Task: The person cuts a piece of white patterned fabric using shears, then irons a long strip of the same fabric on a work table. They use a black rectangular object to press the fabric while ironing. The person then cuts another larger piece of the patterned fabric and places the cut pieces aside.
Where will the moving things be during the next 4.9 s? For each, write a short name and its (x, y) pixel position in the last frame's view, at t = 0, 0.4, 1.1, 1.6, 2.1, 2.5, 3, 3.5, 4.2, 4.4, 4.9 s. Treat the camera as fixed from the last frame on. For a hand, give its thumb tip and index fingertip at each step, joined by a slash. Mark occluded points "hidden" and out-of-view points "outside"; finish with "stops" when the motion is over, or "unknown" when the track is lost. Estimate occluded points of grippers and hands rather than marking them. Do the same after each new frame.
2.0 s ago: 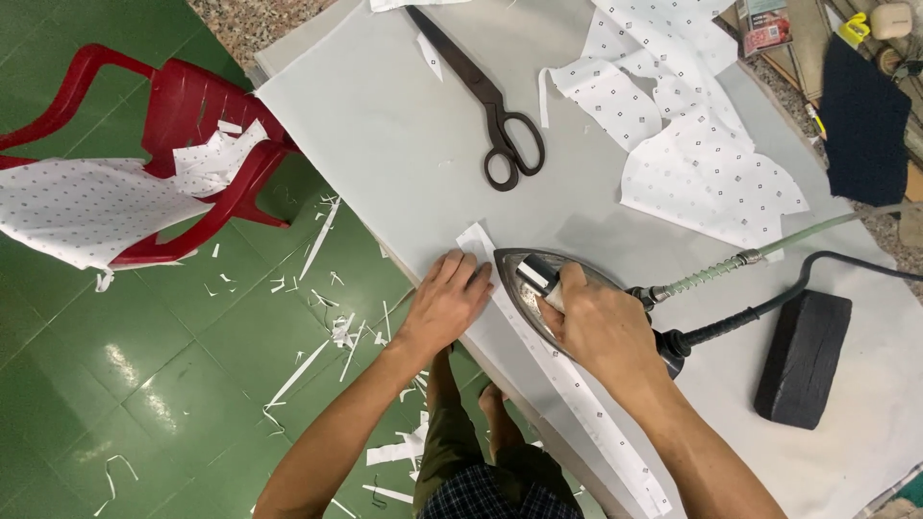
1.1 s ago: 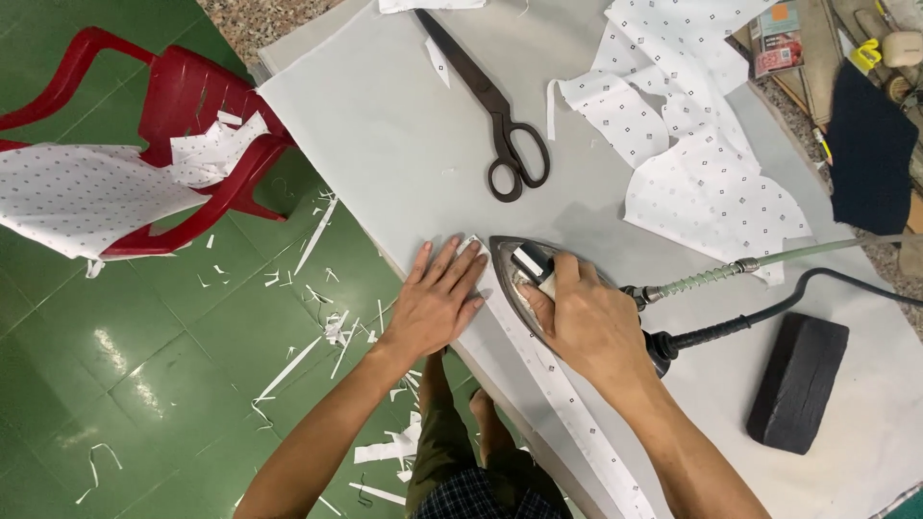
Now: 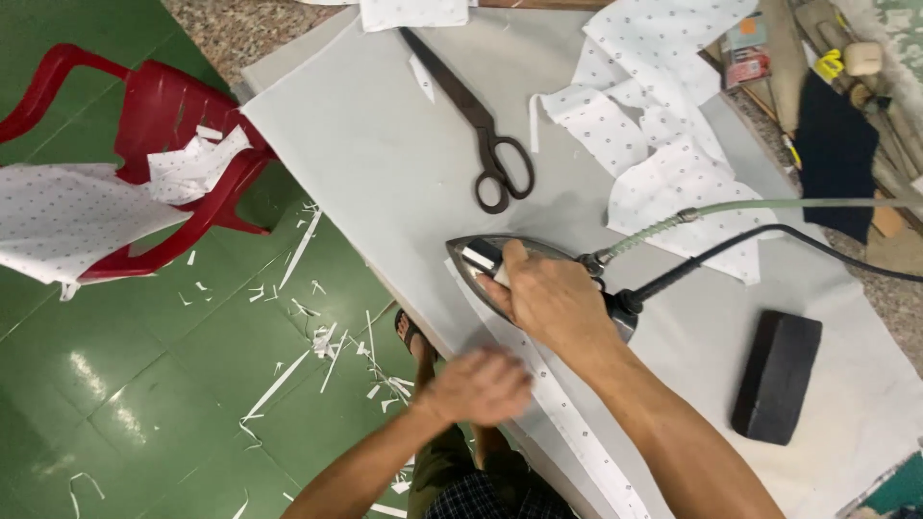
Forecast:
steam iron: (531, 284) (532, 284) (529, 294) (526, 293) (527, 289) (542, 302) (648, 432) (629, 400) (679, 421) stops
black rectangular block: (776, 376) (776, 376) (766, 402) (596, 372) (381, 334) (431, 242) (509, 314) (447, 246) (413, 225) (386, 197) (379, 178)
left hand: (525, 398)/(529, 385) (735, 439)/(760, 394) (875, 500)/(892, 449) outside/(821, 518) (374, 357)/(379, 312) (437, 270)/(449, 231) (492, 336)/(536, 312) (449, 279)/(470, 229) (419, 256)/(436, 207) (391, 230)/(406, 182) (525, 420)/(530, 370)
right hand: (484, 287)/(520, 274) (478, 281)/(511, 268) (480, 289)/(513, 272) (476, 293)/(512, 272) (479, 287)/(514, 274) (488, 301)/(521, 287) (607, 445)/(628, 414) (579, 407)/(607, 375) (652, 410)/(685, 391) (661, 413)/(688, 389) (661, 405)/(683, 374)

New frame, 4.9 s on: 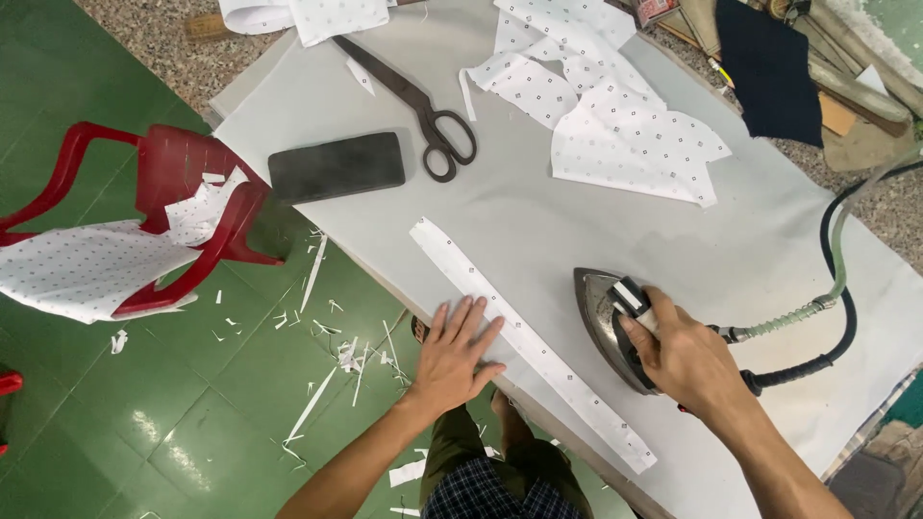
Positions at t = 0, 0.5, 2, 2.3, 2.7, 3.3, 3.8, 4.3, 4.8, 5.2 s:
steam iron: (646, 332) (564, 303) (539, 278) (536, 277) (522, 262) (524, 260) (644, 376) (654, 390) (606, 359) (602, 358)
black rectangular block: (336, 167) (336, 167) (336, 167) (336, 167) (336, 167) (340, 164) (475, 277) (436, 225) (426, 214) (445, 233)
left hand: (507, 366)/(504, 318) (490, 319)/(483, 284) (444, 277)/(440, 259) (459, 275)/(457, 255) (458, 279)/(455, 258) (367, 190)/(364, 141) (485, 308)/(512, 276) (450, 256)/(464, 214) (438, 252)/(455, 204) (456, 265)/(477, 227)
right hand: (624, 323)/(646, 294) (526, 305)/(552, 275) (502, 285)/(534, 259) (500, 285)/(532, 257) (483, 269)/(512, 245) (473, 263)/(504, 253) (590, 385)/(616, 362) (602, 395)/(623, 370) (563, 370)/(583, 353) (556, 365)/(577, 351)

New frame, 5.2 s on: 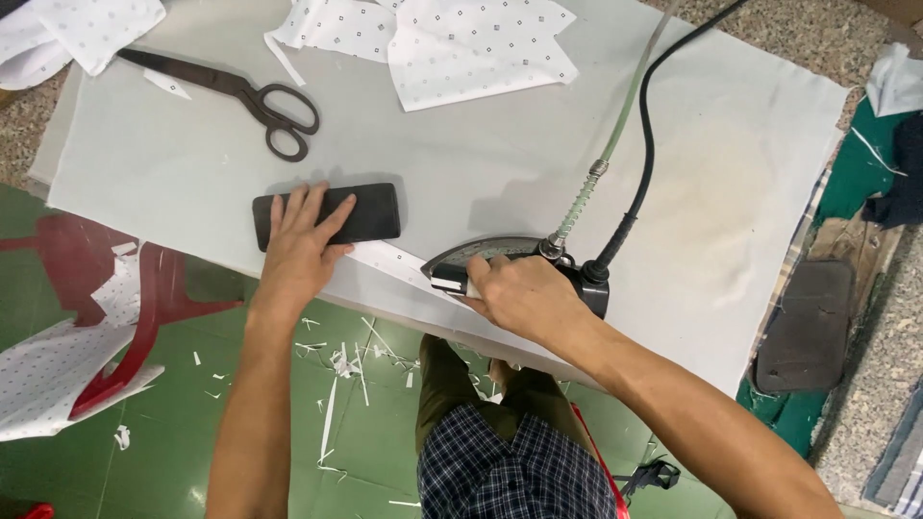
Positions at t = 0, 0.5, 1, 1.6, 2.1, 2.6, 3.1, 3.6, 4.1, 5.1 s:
steam iron: (513, 277) (549, 277) (555, 288) (567, 295) (583, 301) (613, 323) (617, 333) (626, 338) (702, 345) (698, 273)
black rectangular block: (326, 216) (341, 227) (341, 227) (341, 227) (341, 227) (341, 227) (346, 227) (420, 263) (550, 319) (603, 319)
left hand: (351, 244)/(355, 198) (552, 380)/(545, 355) (616, 380)/(603, 344) (611, 385)/(593, 352) (610, 389)/(605, 352) (525, 366)/(527, 339) (355, 257)/(365, 210) (427, 291)/(448, 248) (548, 347)/(578, 313) (599, 354)/(628, 316)
right hand: (473, 301)/(487, 279) (506, 310)/(529, 291) (519, 324)/(531, 295) (527, 322)/(550, 302) (548, 327)/(570, 307) (575, 343)/(601, 322) (576, 350)/(610, 337) (589, 365)/(612, 340) (695, 344)/(721, 329) (699, 264)/(737, 236)

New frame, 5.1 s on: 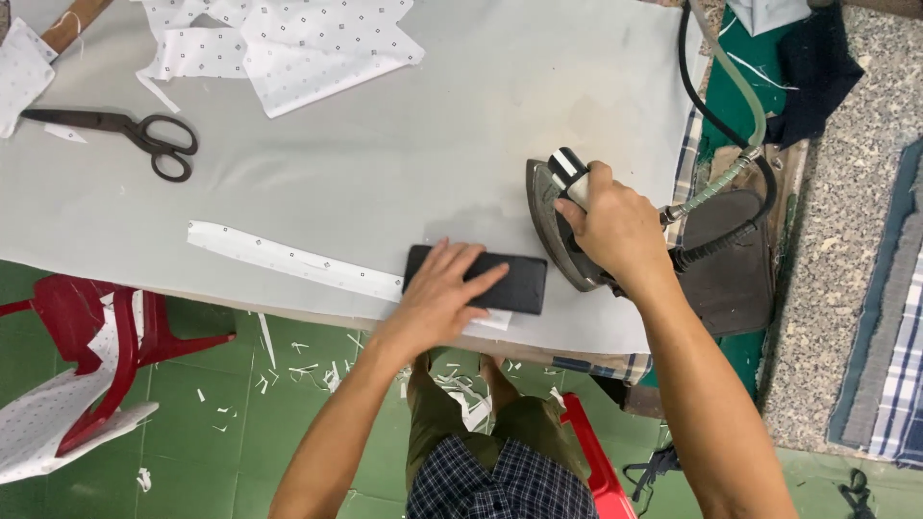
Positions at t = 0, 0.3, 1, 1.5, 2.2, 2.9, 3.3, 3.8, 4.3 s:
steam iron: (584, 223) (582, 223) (578, 227) (475, 263) (462, 262) (607, 224) (595, 213) stops
black rectangular block: (475, 280) (399, 202) (396, 199) (396, 199) (400, 197) (416, 235) (410, 202) stops
long white patterned fabric strip: (348, 275) (348, 275) (348, 275) (348, 275) (348, 275) (348, 275) (341, 296) outside (7, 48)
left hand: (488, 318)/(508, 275) (421, 232)/(427, 199) (426, 312)/(401, 285) (423, 314)/(405, 286) (376, 231)/(367, 179) (398, 259)/(391, 237) (356, 307)/(342, 270) outside (221, 89)/(229, 77)
right hand: (559, 210)/(595, 176) (563, 206)/(596, 179) (550, 208)/(591, 187) (433, 281)/(439, 245) (424, 294)/(436, 269) (588, 212)/(618, 167) (365, 284)/(363, 240) (59, 59)/(35, 22) (381, 191)/(409, 166)

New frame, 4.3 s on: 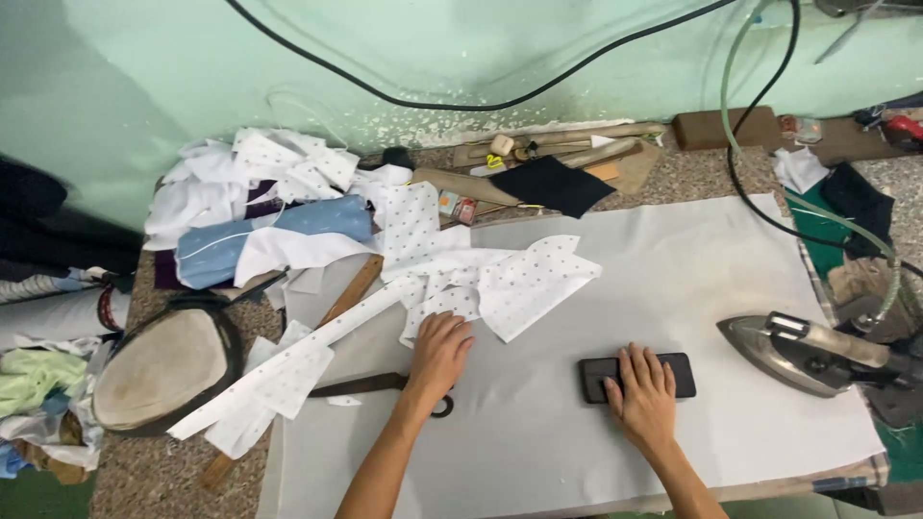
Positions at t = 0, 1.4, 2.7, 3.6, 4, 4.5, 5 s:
black rectangular block: (636, 378) (634, 315) stops
large curved white patterned fabric piece: (483, 267) (529, 423) (568, 420) (571, 421) (544, 436) (612, 330) (582, 404)
left hand: (471, 337)/(469, 325) (429, 445)/(434, 449) (493, 474)/(469, 455) (412, 422)/(396, 399) (491, 404)/(484, 387) (471, 372)/(483, 358) (509, 473)/(504, 447)
right hand: (606, 379)/(621, 352) (637, 477)/(628, 456) (660, 428)/(655, 389) (457, 420)/(446, 400) (611, 409)/(610, 374) (771, 372)/(773, 362) (742, 464)/(725, 437)

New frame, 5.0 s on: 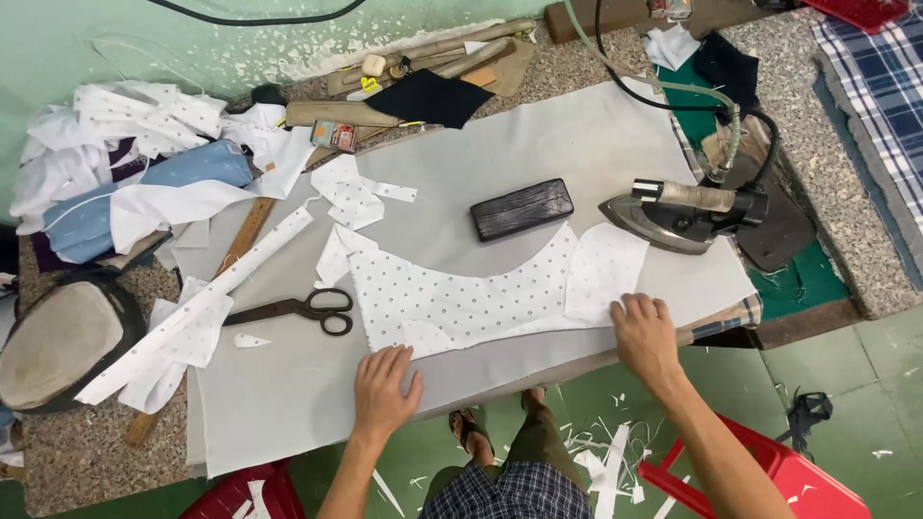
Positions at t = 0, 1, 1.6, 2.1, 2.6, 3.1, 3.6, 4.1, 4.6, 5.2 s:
steam iron: (678, 215) (678, 215) (678, 215) (674, 218) (606, 271) (399, 326) (507, 300) (613, 270) (651, 198) (627, 165)
left hand: (417, 371)/(411, 350) (444, 377)/(437, 350) (445, 381)/(424, 352) (653, 354)/(639, 321) (379, 348)/(347, 331) (316, 371)/(275, 363) (433, 315)/(405, 289) (434, 317)/(406, 291) (427, 319)/(399, 296) (358, 355)/(319, 343)
right hand: (633, 327)/(617, 307) (558, 318)/(559, 284) (694, 250)/(706, 197) (697, 225)/(685, 186) (593, 265)/(614, 256) (370, 339)/(396, 319) (485, 285)/(519, 288) (598, 248)/(630, 255) (626, 173)/(658, 171) (629, 203)/(621, 160)

